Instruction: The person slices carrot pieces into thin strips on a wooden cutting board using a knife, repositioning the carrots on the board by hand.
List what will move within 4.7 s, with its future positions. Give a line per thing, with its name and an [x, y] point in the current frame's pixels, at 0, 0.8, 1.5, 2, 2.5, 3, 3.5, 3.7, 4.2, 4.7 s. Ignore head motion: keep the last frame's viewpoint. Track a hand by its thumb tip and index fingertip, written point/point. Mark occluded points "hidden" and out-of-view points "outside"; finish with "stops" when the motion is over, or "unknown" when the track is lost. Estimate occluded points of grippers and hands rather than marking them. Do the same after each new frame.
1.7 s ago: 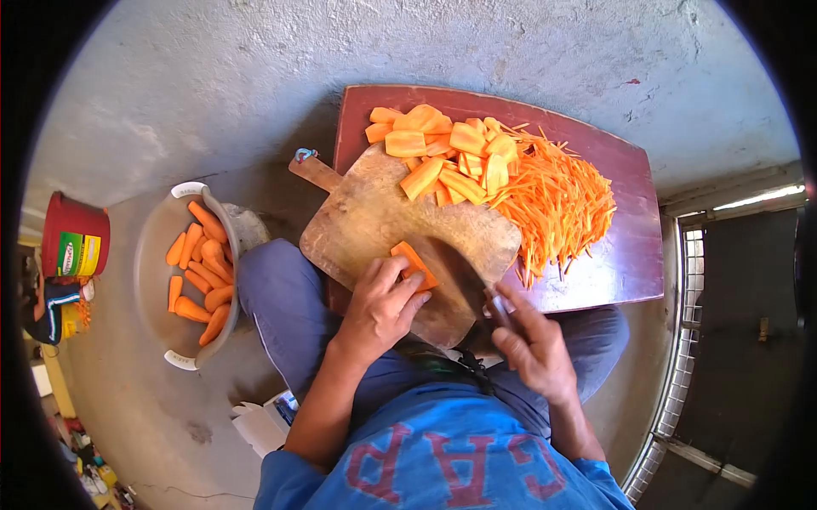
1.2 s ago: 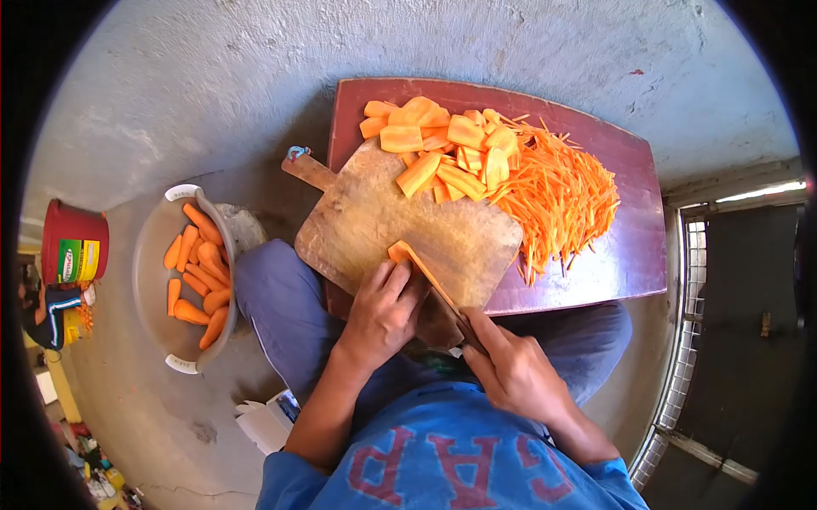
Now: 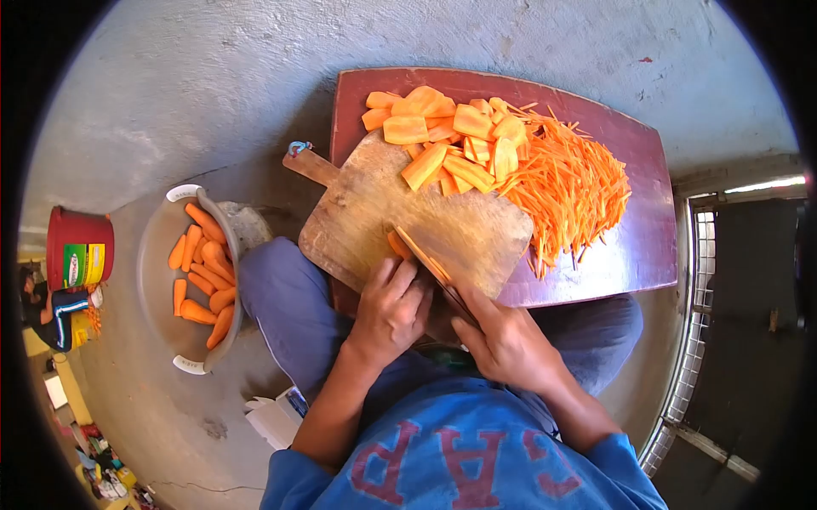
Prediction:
kitchen knife: [437, 275] [444, 300] [436, 288] [441, 302] [439, 299] [426, 288] [463, 317] [464, 314] [455, 307] [442, 308]
stack of carrot slabs: [405, 250] [408, 259] [409, 254] [410, 259] [409, 258] [409, 257] [418, 262] stops
left hand: [425, 292]/[427, 275] [424, 289]/[427, 272] [418, 291]/[424, 278] [417, 295]/[419, 286] [418, 292]/[423, 278] [414, 295]/[417, 288] [413, 286]/[407, 272] [416, 286]/[409, 273] [415, 286]/[408, 272] [407, 293]/[412, 272]
right hand: [457, 332]/[456, 281] [466, 347]/[462, 292] [453, 331]/[449, 285] [457, 345]/[455, 298] [454, 339]/[451, 290] [447, 335]/[443, 289] [487, 360]/[479, 318] [489, 360]/[481, 315] [475, 350]/[469, 307] [459, 364]/[460, 314]

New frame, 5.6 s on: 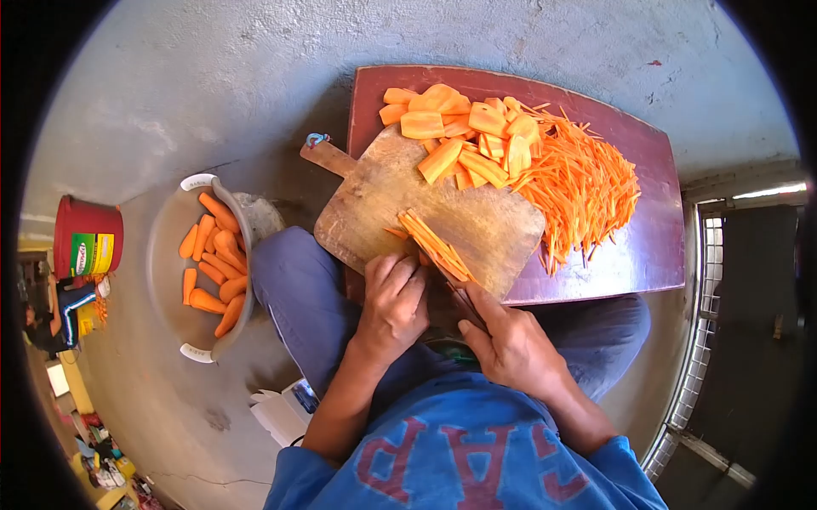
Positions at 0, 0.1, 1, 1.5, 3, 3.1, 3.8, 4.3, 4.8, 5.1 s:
kitchen knife: [453, 287] [460, 298] [459, 304] [454, 297] [583, 228] [598, 219] [559, 235] [572, 266] [546, 280] [518, 305]
wooden cutting board: [428, 222] [428, 222] [428, 222] [428, 222] [428, 222] [428, 222] [416, 228] [446, 268] stops
stack of long carrot slabs: [439, 161] [439, 161] [439, 161] [439, 161] [439, 161] [439, 161] [439, 161] [439, 161] [455, 205] [434, 245]
left hand: [419, 286]/[427, 266] [418, 286]/[426, 265] [415, 284]/[423, 267] [413, 278]/[424, 269] [424, 273]/[428, 273] [431, 269]/[434, 267] [416, 147]/[386, 114] [449, 201]/[413, 163] [461, 216]/[464, 180] [437, 265]/[436, 237]
right hand: [465, 333]/[467, 284] [472, 344]/[473, 295] [475, 350]/[473, 295] [470, 340]/[467, 291] [596, 261]/[595, 240] [603, 255]/[602, 233] [569, 265]/[561, 240] [574, 306]/[573, 278] [548, 329]/[554, 293] [529, 352]/[531, 314]

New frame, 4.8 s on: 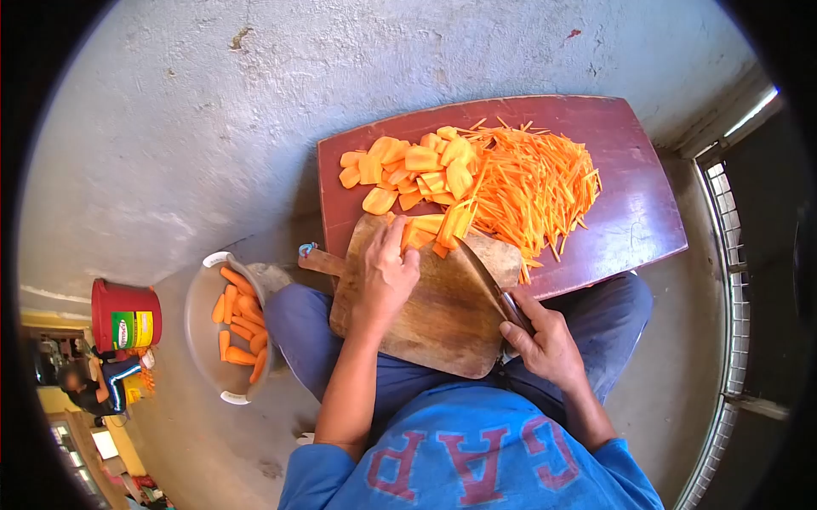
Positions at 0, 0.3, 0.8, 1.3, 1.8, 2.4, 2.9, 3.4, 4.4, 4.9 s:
kitchen knife: [492, 283] [466, 312] [446, 294] [460, 331] [462, 273] [451, 283] [471, 273] [459, 286] [437, 311] [413, 293]
stack of long carrot slabs: [407, 238] [395, 276] [413, 288] [382, 295] [425, 303] [426, 302] [428, 301] [425, 297] [411, 290] [418, 287]
left hand: [411, 247]/[404, 216] [399, 292]/[391, 269] [423, 306]/[404, 273] [397, 312]/[371, 270] [436, 327]/[422, 298] [438, 323]/[425, 295] [442, 322]/[428, 297] [437, 312]/[420, 289] [429, 312]/[424, 293] [428, 317]/[423, 296]
right hand: [503, 328]/[505, 293] [484, 352]/[483, 317] [466, 331]/[463, 293] [495, 368]/[486, 332] [479, 314]/[478, 283] [464, 310]/[462, 276] [483, 308]/[485, 276] [476, 321]/[476, 285] [455, 354]/[453, 310] [441, 343]/[435, 302]

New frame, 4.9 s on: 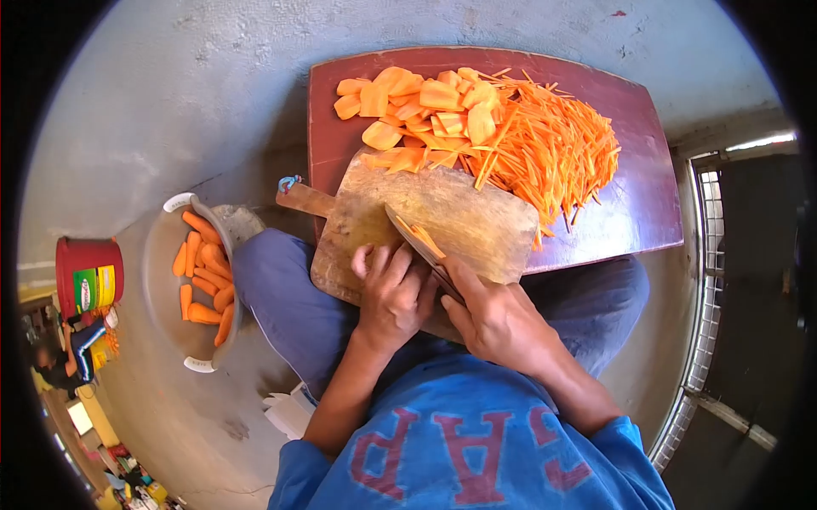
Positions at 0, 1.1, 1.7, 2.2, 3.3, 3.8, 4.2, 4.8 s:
kitchen knife: [425, 251] [430, 261] [437, 274] [438, 279] [434, 286] [431, 279] [468, 276] [560, 183]
left hand: [432, 279]/[430, 255] [425, 279]/[428, 259] [420, 280]/[426, 268] [416, 281]/[424, 267] [416, 285]/[418, 277] [415, 284]/[417, 279] [411, 270]/[412, 270] [414, 269]/[414, 272]
right hand: [454, 313]/[451, 264] [457, 316]/[454, 271] [462, 327]/[462, 286] [463, 331]/[463, 296] [460, 337]/[455, 294] [453, 332]/[451, 288] [485, 323]/[484, 277] [582, 203]/[572, 186]

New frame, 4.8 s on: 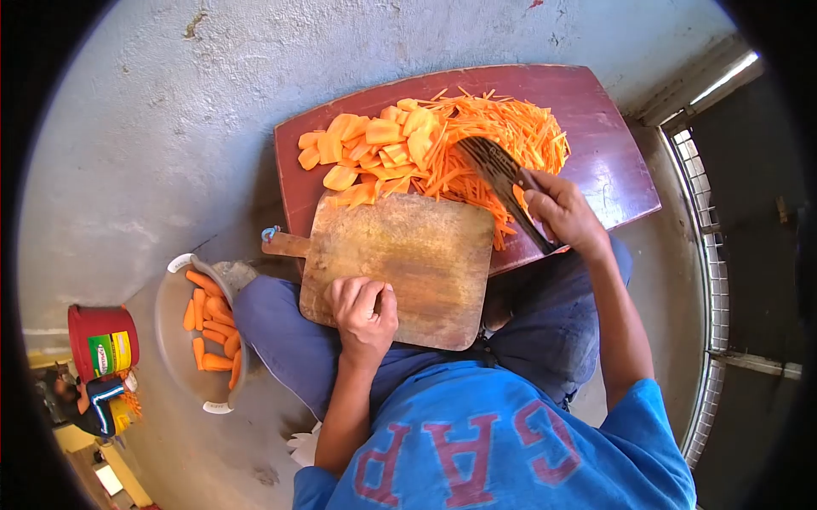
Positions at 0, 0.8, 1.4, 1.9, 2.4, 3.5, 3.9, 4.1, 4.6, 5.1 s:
kitchen knife: [502, 181] [515, 204] [520, 207] [532, 223] [491, 181] [520, 172] [522, 184] [537, 188] [515, 188] [489, 190]
pile of thin carrot strips: [498, 150] [517, 140] [519, 141] [506, 148] [506, 139] [538, 135] [541, 140] [543, 140] [535, 138] [535, 138]
left hand: [385, 288]/[384, 290] [489, 196]/[484, 154] [490, 170]/[473, 132] [443, 176]/[437, 158] [450, 190]/[442, 177] [467, 106]/[458, 87] [514, 92]/[493, 83] [541, 95]/[524, 89] [469, 89]/[456, 87] [446, 251]/[439, 225]
right hand: [525, 194]/[515, 181] [530, 250]/[514, 219] [539, 253]/[529, 220] [534, 245]/[531, 214] [508, 205]/[506, 184] [543, 199]/[540, 189] [540, 213]/[537, 196] [549, 213]/[548, 201] [531, 217]/[528, 205] [518, 211]/[512, 189]

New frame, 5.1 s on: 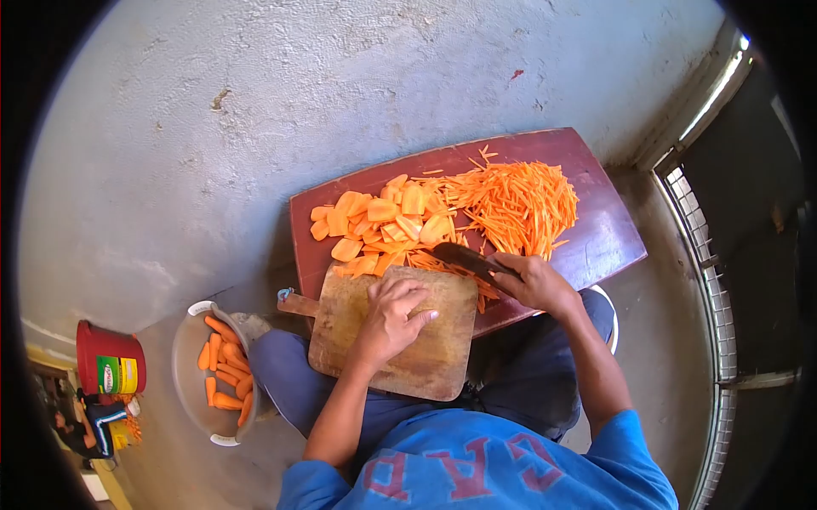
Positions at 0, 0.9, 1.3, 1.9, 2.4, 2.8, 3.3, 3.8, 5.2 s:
kitchen knife: [471, 261] [518, 254] [480, 291] [418, 335] [434, 305] [429, 313] [440, 312] [427, 322] [424, 336]
wide flat carrot slice: [346, 250] [346, 250] [346, 250] [346, 250] [346, 250] [346, 249] [370, 281] [400, 321] [404, 326]
left hand: [433, 315]/[427, 294] [449, 209]/[461, 201] [416, 301]/[420, 282] [412, 344]/[411, 324] [395, 319]/[390, 302] [345, 249]/[333, 234] [413, 316]/[409, 293] [397, 341]/[393, 318] [414, 336]/[395, 315]
right hand: [495, 279]/[491, 259] [534, 273]/[526, 261] [501, 319]/[492, 296] [436, 362]/[431, 329] [451, 338]/[451, 310] [448, 347]/[446, 318] [457, 343]/[453, 312] [446, 352]/[444, 326] [446, 368]/[441, 336]

